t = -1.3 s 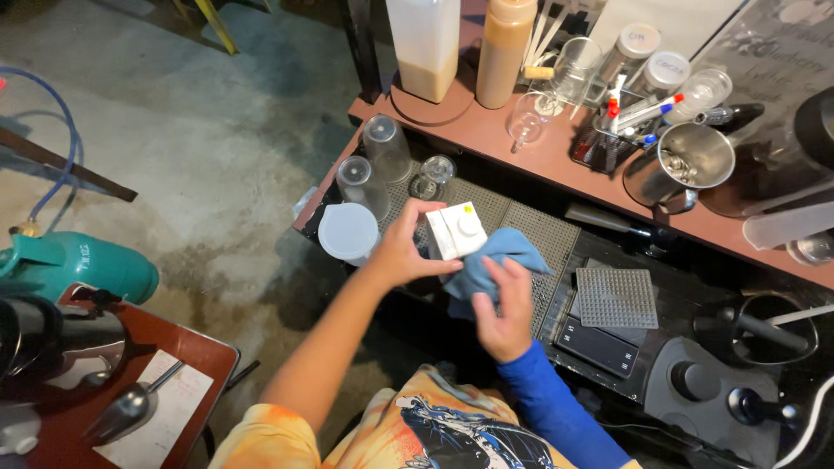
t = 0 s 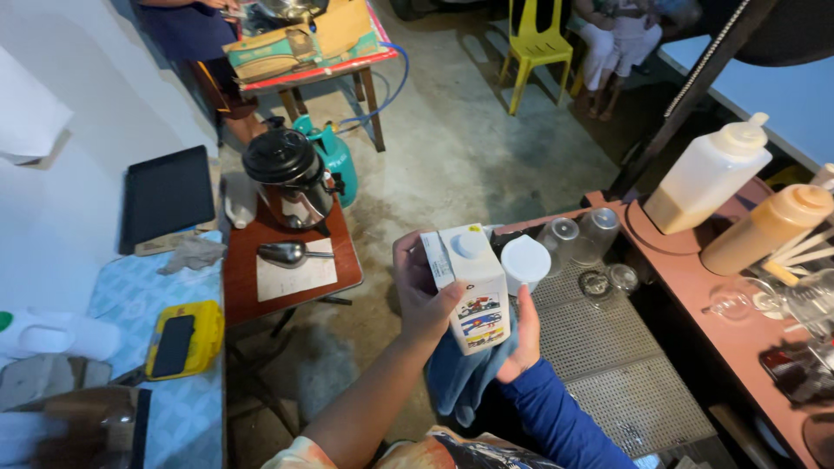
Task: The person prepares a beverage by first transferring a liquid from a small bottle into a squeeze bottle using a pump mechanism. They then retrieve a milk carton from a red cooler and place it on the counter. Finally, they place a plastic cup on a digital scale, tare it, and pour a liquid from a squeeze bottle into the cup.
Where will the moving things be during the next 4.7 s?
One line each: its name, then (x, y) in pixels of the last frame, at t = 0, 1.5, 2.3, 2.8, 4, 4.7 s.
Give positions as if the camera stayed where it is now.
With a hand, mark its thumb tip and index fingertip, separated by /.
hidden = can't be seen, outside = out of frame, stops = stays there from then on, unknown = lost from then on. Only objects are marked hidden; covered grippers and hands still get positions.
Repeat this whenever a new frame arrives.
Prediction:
white milk carton: (469, 289) (552, 292) (576, 286) (572, 286) (567, 280) (567, 280)
blue cleaning cloth: (467, 371) (574, 381) (635, 337) (638, 295) (638, 295) (616, 313)
round caramel squeeze bottle: (765, 231) (765, 231) (765, 231) (765, 231) (770, 199) (677, 248)
left hand: (461, 283)/(428, 234) (561, 288)/(547, 235) (577, 305)/(590, 243) (577, 289)/(594, 252) (785, 209)/(767, 147) (741, 242)/(742, 188)
right hand: (519, 285)/(474, 278) (616, 347)/(585, 342) (632, 361)/(643, 342) (596, 341)/(643, 321) (737, 445)/(785, 437) (626, 320)/(656, 335)

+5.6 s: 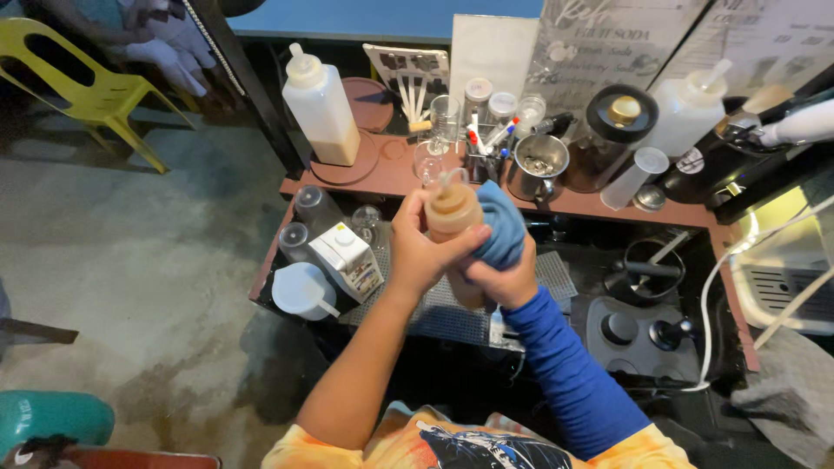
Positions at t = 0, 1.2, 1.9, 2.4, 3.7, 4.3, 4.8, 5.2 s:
blue cleaning cloth: (500, 228) (562, 350) (474, 271) (455, 257) (383, 147) (382, 177) (393, 173) (393, 173)
round caramel squeeze bottle: (459, 237) (496, 336) (423, 225) (439, 263) (292, 262) (347, 278) (442, 241) (460, 231)
small gray rubber scale mat: (554, 278) (554, 278) (554, 278) (554, 278) (554, 278) (554, 278) (527, 280) (534, 289)
left hand: (483, 230)/(454, 202) (493, 310)/(468, 272) (436, 226)/(414, 195) (451, 295)/(446, 243) (292, 284)/(304, 248) (355, 303)/(357, 258) (464, 249)/(441, 225) (472, 236)/(433, 211)
right hand: (465, 261)/(483, 202) (576, 312)/(546, 311) (453, 290)/(469, 248) (448, 261)/(439, 259) (390, 153)/(395, 146) (380, 152)/(387, 117) (551, 285)/(558, 273) (566, 290)/(571, 294)

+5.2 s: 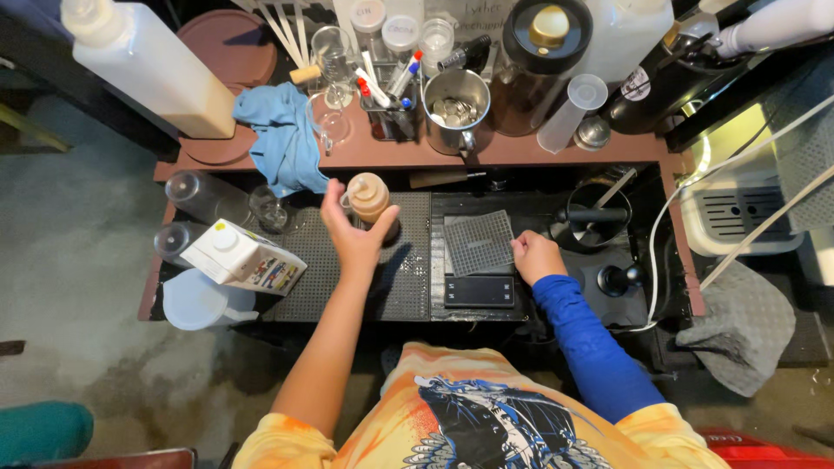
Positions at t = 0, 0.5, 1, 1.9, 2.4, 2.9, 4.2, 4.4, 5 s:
round caramel squeeze bottle: (371, 206) (406, 156) stops
small gray rubber scale mat: (480, 242) (478, 245) (479, 243) (491, 213) stops
left hand: (389, 207)/(338, 185) (448, 238)/(435, 237) (452, 239)/(443, 242) (441, 276)/(426, 259) (357, 385)/(345, 376) outside outside outside unknown
right hand: (512, 239)/(518, 242) (514, 245)/(518, 233) (509, 248)/(515, 231) (514, 285)/(517, 265) (352, 354)/(340, 337) outside outside unknown

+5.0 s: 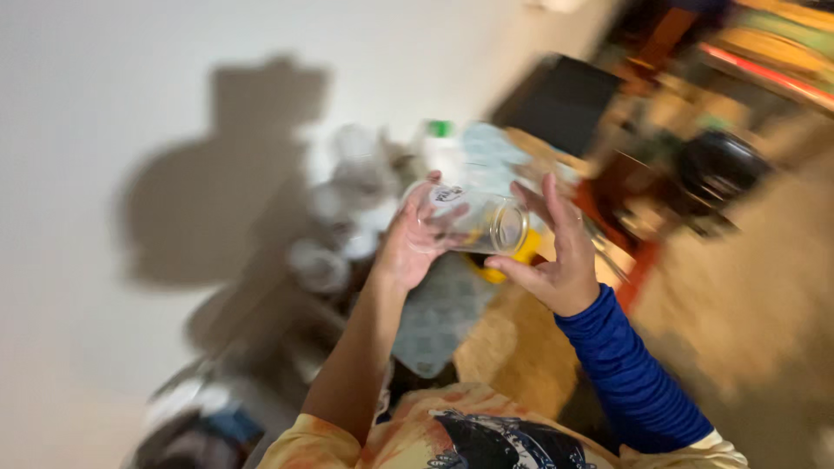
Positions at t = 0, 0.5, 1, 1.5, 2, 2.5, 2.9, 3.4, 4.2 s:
clear plastic cup with logo: (469, 220) outside outside outside outside outside outside outside outside
left hand: (404, 204)/(432, 174) outside outside unknown
right hand: (488, 262)/(552, 177) outside unknown

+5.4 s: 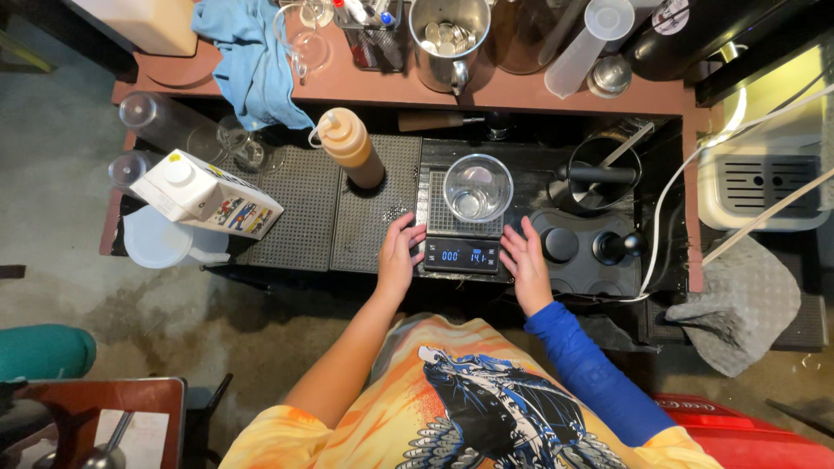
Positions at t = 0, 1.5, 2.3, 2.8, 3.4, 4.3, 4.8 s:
large square translucent squeeze bottle: (141, 23) (141, 23) outside outside (339, 218) stops
left hand: (406, 232)/(411, 218) (328, 185)/(299, 169) outside outside (344, 246)/(300, 202) (352, 254)/(308, 206) (338, 268)/(266, 201)
right hand: (516, 250)/(525, 220) (511, 254)/(496, 255) (409, 141)/(418, 100) (466, 133)/(468, 105) (338, 177)/(323, 163) (344, 284)/(327, 256) (404, 299)/(411, 286)

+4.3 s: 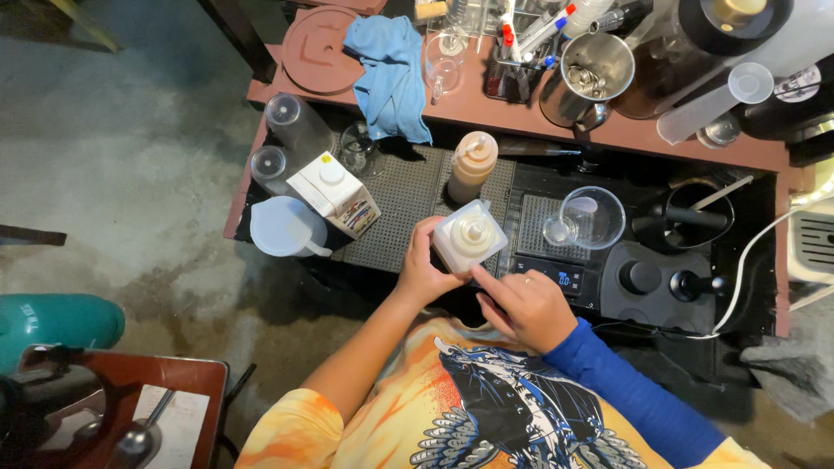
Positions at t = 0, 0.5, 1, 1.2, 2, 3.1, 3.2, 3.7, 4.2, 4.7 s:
large square translucent squeeze bottle: (467, 240) (474, 241) (474, 241) (474, 241) (474, 241) (474, 241) (474, 241) (475, 227) (470, 260) (455, 248)
clear plastic cup with logo: (585, 219) (585, 219) (585, 219) (591, 222) (657, 259) (614, 222) (602, 217) stops
left hand: (473, 272)/(442, 221) (475, 285)/(424, 212) (455, 338)/(443, 341) (441, 372)/(431, 371) (684, 326)/(707, 307) (469, 293)/(458, 280) (470, 287)/(447, 261) (485, 263)/(459, 205) (486, 308)/(444, 233) (479, 277)/(445, 221)
right hand: (484, 301)/(476, 273) (513, 321)/(517, 309) (584, 251)/(659, 186) (579, 244)/(640, 171) (641, 312)/(759, 336) (578, 256)/(658, 172) (591, 249)/(682, 175) (564, 263)/(568, 245) (478, 225)/(493, 236) (444, 223)/(476, 234)

